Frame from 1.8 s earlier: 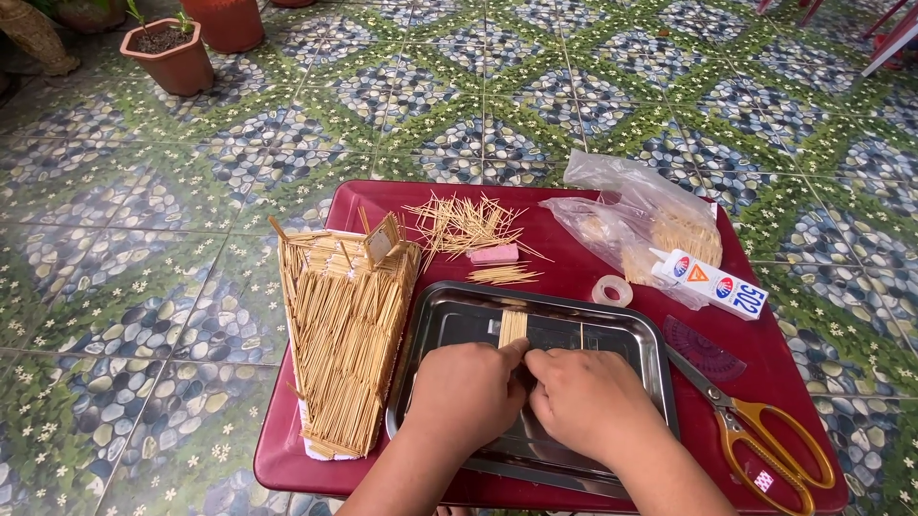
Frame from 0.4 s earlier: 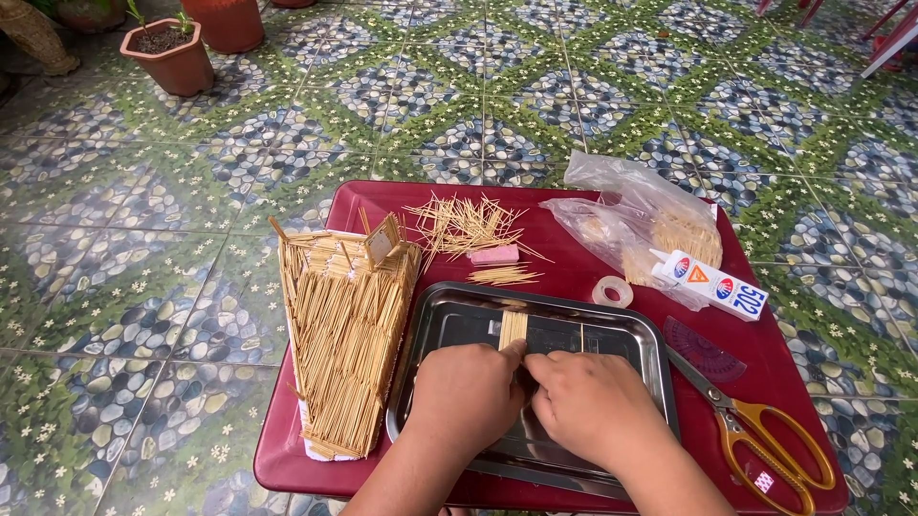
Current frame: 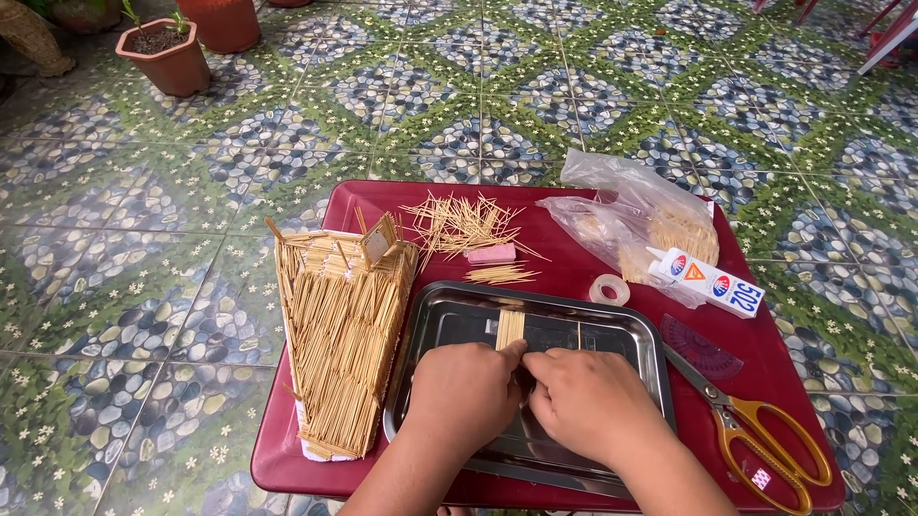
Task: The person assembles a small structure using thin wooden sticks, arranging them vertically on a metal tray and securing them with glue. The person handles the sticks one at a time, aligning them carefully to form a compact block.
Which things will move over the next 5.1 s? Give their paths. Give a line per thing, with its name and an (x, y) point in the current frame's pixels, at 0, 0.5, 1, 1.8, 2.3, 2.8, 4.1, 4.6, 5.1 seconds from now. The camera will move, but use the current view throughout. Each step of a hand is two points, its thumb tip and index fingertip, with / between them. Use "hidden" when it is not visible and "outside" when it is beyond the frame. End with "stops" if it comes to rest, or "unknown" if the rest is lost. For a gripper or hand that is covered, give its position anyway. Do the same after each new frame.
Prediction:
left hand: (510, 379)/(520, 347) (507, 372)/(518, 348) (508, 377)/(516, 354) (510, 379)/(526, 344) (511, 371)/(518, 369) (514, 369)/(521, 371) (518, 365)/(516, 381) (512, 374)/(523, 363) (511, 375)/(521, 367)
right hand: (542, 385)/(546, 390) (545, 358)/(525, 330) (547, 360)/(531, 342) (544, 339)/(529, 320) (533, 345)/(520, 308) (534, 345)/(527, 314) (529, 345)/(532, 325) (536, 343)/(524, 315) (536, 343)/(527, 322)

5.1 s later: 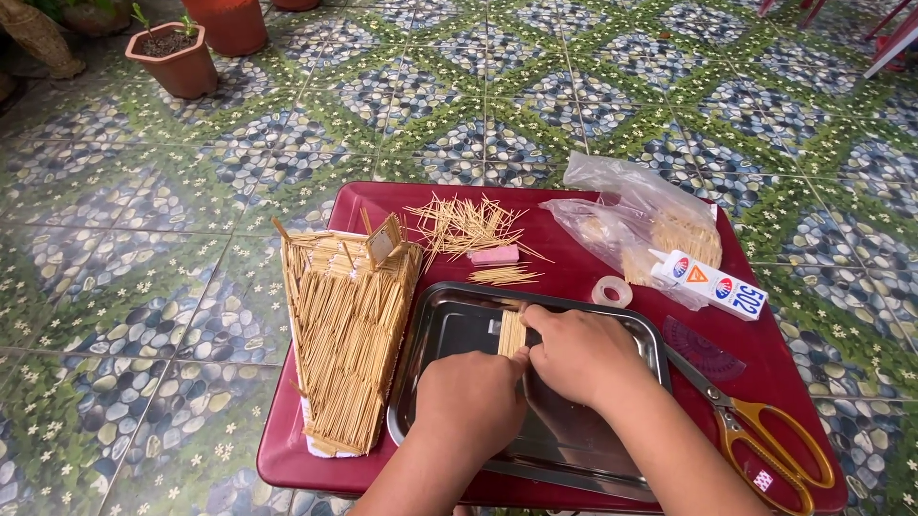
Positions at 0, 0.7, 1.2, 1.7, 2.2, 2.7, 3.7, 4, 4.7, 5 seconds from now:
thin wooden toothpick: hidden hidden hidden hidden hidden (481, 347) (539, 335) (538, 350) (517, 339) (495, 336)
left hand: (513, 375)/(524, 368) (518, 374)/(527, 363) (518, 373)/(526, 364) (520, 379)/(517, 378) (501, 341)/(526, 324) (479, 317)/(511, 309) (539, 339)/(538, 344) (544, 348)/(539, 360) (542, 348)/(531, 369) (535, 346)/(531, 357)
right hand: (539, 343)/(530, 323) (542, 345)/(530, 317) (545, 345)/(531, 317) (548, 342)/(532, 317) (603, 321)/(577, 299) (594, 347)/(578, 335) (542, 355)/(550, 371) (571, 356)/(532, 316) (570, 369)/(528, 334) (566, 384)/(543, 381)

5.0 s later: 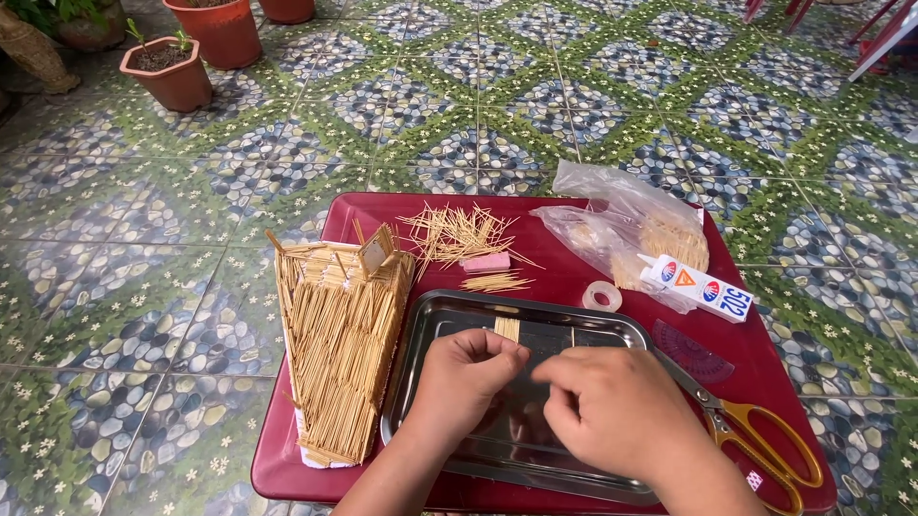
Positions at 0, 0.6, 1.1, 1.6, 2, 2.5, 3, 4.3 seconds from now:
thin wooden toothpick: (486, 343) (485, 342) (523, 369) (527, 366) (527, 367) (522, 366) (522, 347) (521, 348)
left hand: (526, 352)/(522, 362) (526, 353)/(522, 364) (524, 370)/(525, 376) (527, 370)/(525, 374) (523, 369)/(529, 374) (519, 349)/(518, 356) (517, 334)/(512, 344) (502, 366)/(519, 335)
right hand: (556, 389)/(535, 386) (555, 388)/(536, 384) (529, 411)/(520, 335) (531, 409)/(529, 338) (531, 409)/(529, 337) (531, 392)/(528, 327) (536, 353)/(535, 353) (526, 361)/(545, 378)

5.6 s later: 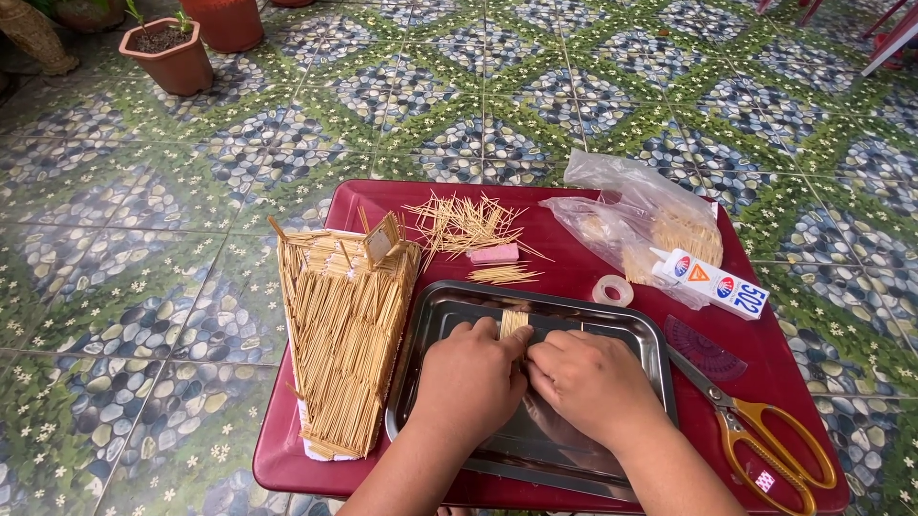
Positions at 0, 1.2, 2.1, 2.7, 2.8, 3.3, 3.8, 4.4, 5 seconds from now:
left hand: (516, 366)/(528, 329) (513, 367)/(525, 329) (511, 394)/(505, 394) (514, 393)/(509, 392) (516, 395)/(512, 383) (525, 397)/(524, 377) (530, 394)/(529, 374) (531, 394)/(530, 367) (536, 399)/(529, 362)
right hand: (533, 361)/(551, 375) (538, 371)/(552, 380) (539, 371)/(545, 373) (541, 350)/(548, 350) (541, 345)/(546, 349) (536, 340)/(545, 349) (540, 341)/(544, 348) (531, 343)/(510, 339) (540, 341)/(510, 325)

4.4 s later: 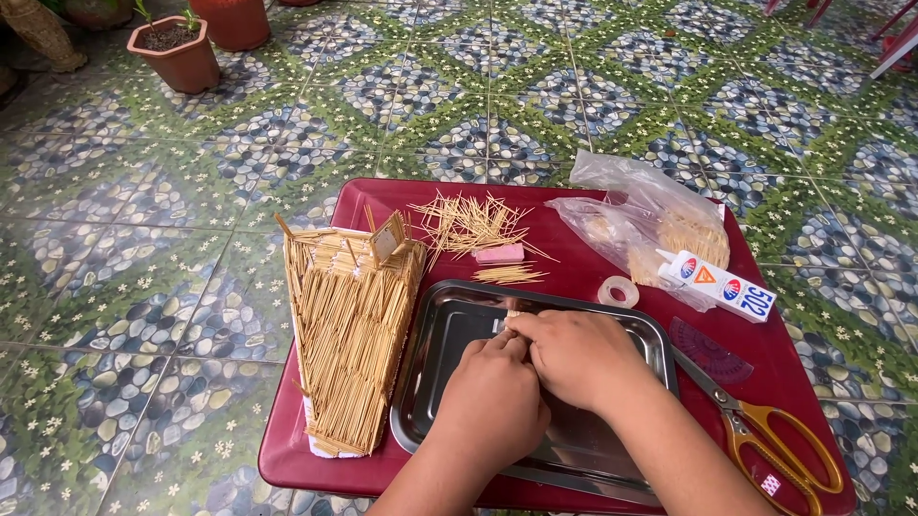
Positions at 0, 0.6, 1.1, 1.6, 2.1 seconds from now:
left hand: (534, 394)/(533, 366) (539, 399)/(533, 361) (547, 411)/(541, 353) (558, 406)/(531, 346) (559, 412)/(534, 356)
right hand: (535, 342)/(514, 338) (544, 341)/(514, 324) (534, 335)/(524, 328) (563, 318)/(511, 323) (565, 315)/(512, 318)

